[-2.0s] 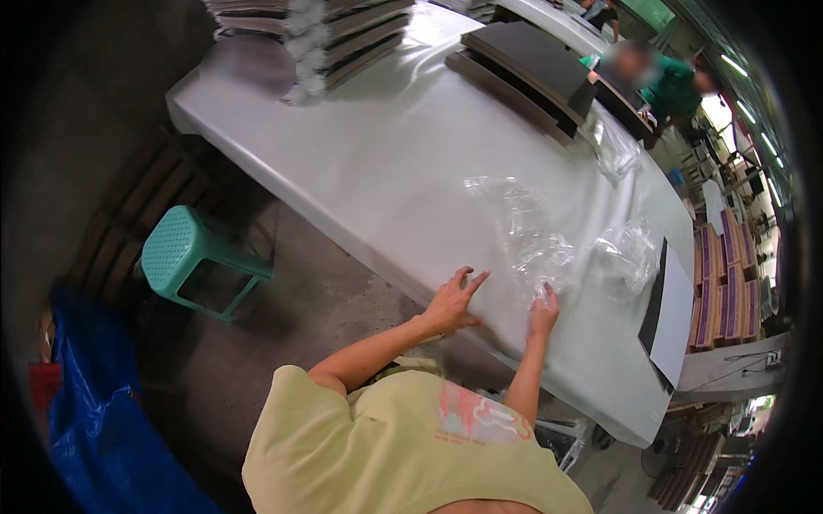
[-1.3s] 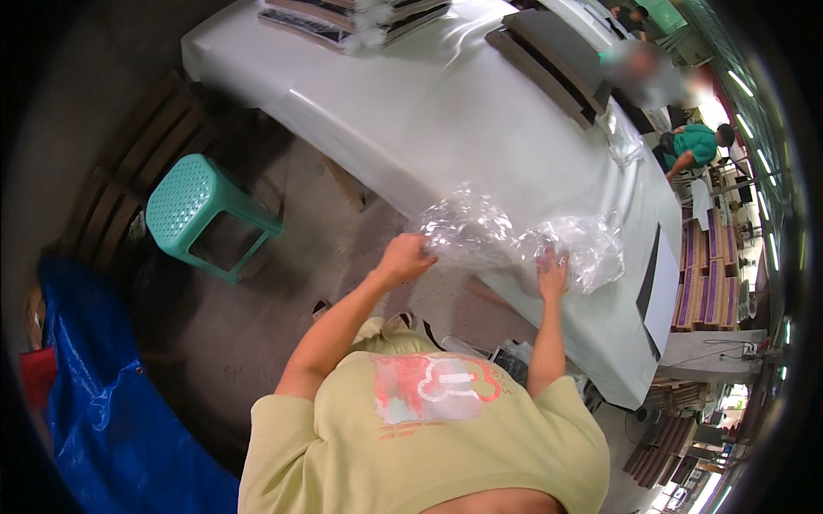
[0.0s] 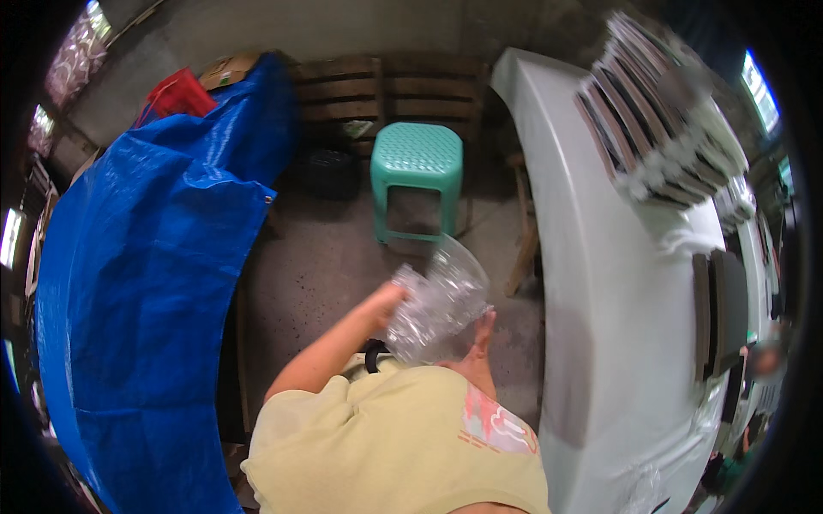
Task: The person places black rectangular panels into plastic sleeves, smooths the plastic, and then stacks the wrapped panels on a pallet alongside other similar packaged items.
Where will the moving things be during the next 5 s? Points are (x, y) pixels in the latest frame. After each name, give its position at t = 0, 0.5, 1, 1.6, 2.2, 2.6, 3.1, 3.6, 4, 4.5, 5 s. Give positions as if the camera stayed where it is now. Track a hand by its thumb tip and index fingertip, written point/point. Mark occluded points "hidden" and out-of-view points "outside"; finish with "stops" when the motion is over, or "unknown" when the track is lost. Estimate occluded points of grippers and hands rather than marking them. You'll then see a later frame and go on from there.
crumpled clear plastic sleeve: (437, 302) (389, 255) (330, 178) (325, 166) (328, 200) (328, 200) hidden hidden hidden hidden hidden
left hand: (405, 297)/(416, 291) (307, 246)/(307, 231) (225, 151)/(214, 142) (218, 175)/(194, 162) unknown
right hand: (444, 358)/(494, 315) (393, 256)/(397, 243) (334, 163)/(343, 153) (322, 170)/(328, 168) (336, 177)/(339, 177) (326, 179)/(325, 181) (424, 282)/(426, 286) (390, 364)/(392, 366) (393, 463)/(389, 462) (414, 510)/(399, 495) outside/(426, 510)

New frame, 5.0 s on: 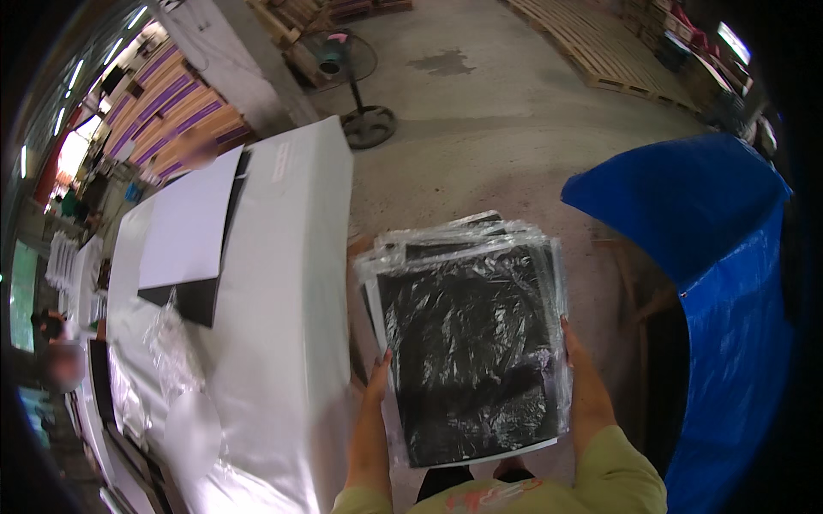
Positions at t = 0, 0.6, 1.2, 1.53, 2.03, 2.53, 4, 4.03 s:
bundle of plastic-wrapped black panels: (469, 347) (467, 347) (462, 351) (462, 351) (494, 373) outside hidden hidden
left hand: (377, 347)/(368, 355) (393, 349)/(391, 349) (394, 350)/(391, 352) (404, 355)/(387, 358) (420, 404)/(406, 391) outside unknown
right hand: (564, 317)/(557, 326) (556, 341)/(561, 338) (550, 336)/(549, 338) (541, 353)/(539, 351) (575, 393)/(582, 375) (595, 432)/(604, 374) unknown

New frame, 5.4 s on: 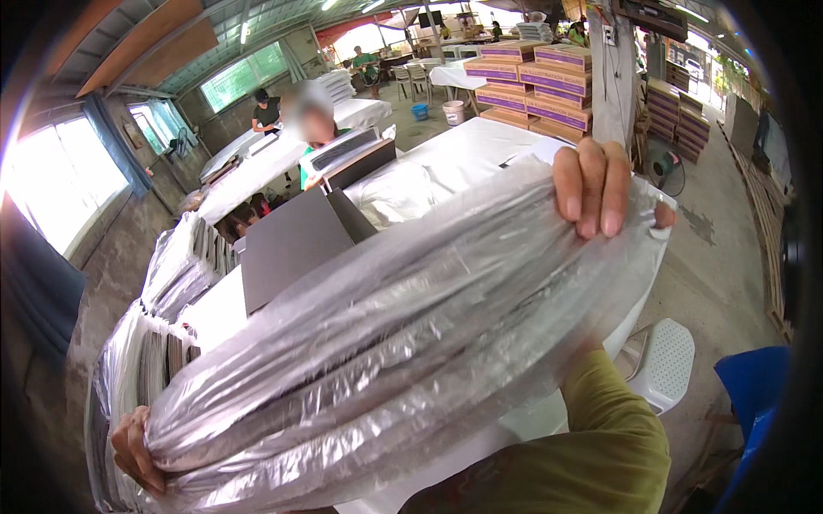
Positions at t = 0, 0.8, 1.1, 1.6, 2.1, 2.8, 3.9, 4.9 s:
bundle of plastic-wrapped black panels: (392, 347) (414, 375) (408, 374) (388, 341) (374, 318) (366, 337) (347, 427) (335, 361)
left hand: (153, 465)/(109, 397) (171, 476)/(128, 421) (179, 446)/(139, 394) (212, 435)/(177, 396) (270, 441)/(237, 418) (285, 468)/(249, 449) (168, 483)/(171, 467) (234, 437)/(198, 409)
right hand: (676, 217)/(610, 228) (624, 275)/(580, 151) (635, 209)/(576, 85) (546, 285)/(526, 249) (518, 273)/(502, 229) (534, 296)/(528, 257) (549, 273)/(534, 203) (564, 153)/(524, 118)

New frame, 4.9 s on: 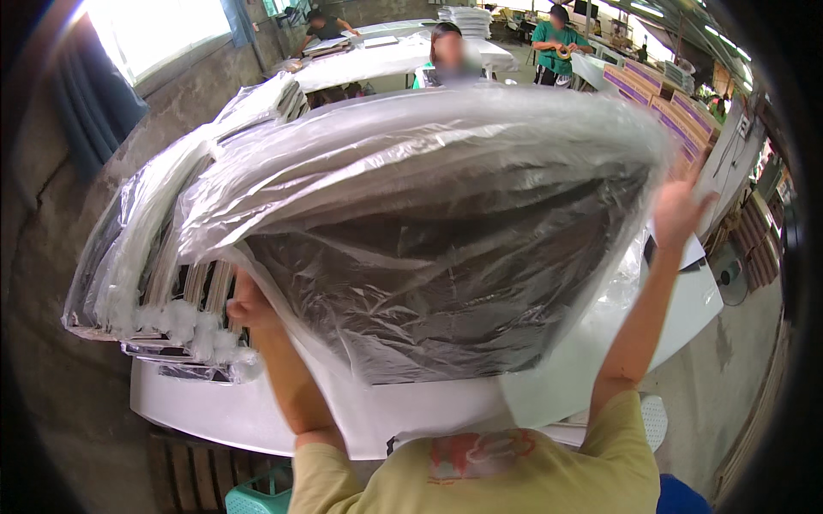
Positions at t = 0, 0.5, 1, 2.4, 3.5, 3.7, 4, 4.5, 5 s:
bundle of plastic-wrapped black panels: (437, 238) (441, 271) (435, 272) (423, 234) (249, 226) (142, 283) (71, 305) (106, 286) (87, 315)
left hand: (278, 275)/(245, 231) (304, 329)/(300, 300) (289, 311)/(294, 285) (363, 338)/(324, 300) (145, 329)/(146, 317) (42, 290)/(65, 273) unknown
right hand: (688, 184)/(668, 137) (641, 242)/(618, 220) (637, 235)/(615, 215) (587, 257)/(588, 238) (459, 117)/(452, 114) (294, 79)/(318, 81) (143, 140)/(184, 127) (118, 163)/(144, 154) (159, 137)/(183, 131)

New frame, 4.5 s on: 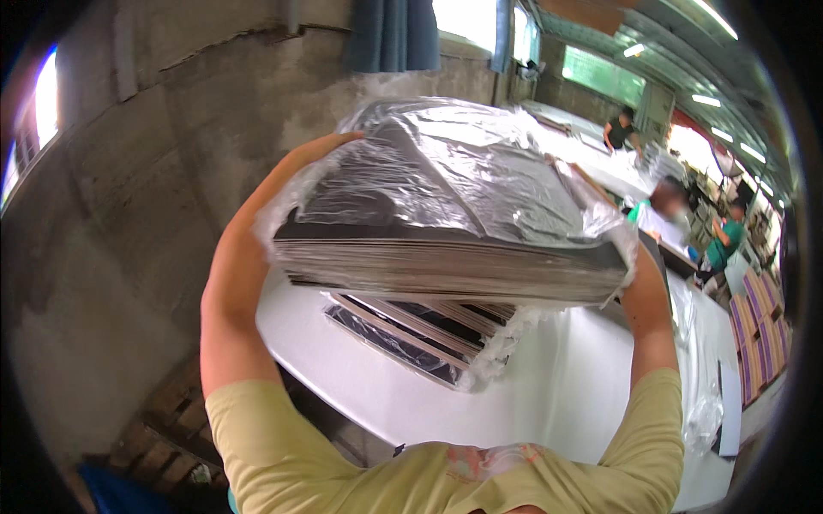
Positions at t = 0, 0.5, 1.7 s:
bundle of plastic-wrapped black panels: (450, 206) (479, 226) (479, 226)
left hand: (342, 136)/(340, 137) (206, 108)/(186, 95) outside
right hand: (571, 133)/(567, 144) (613, 160)/(606, 166) outside

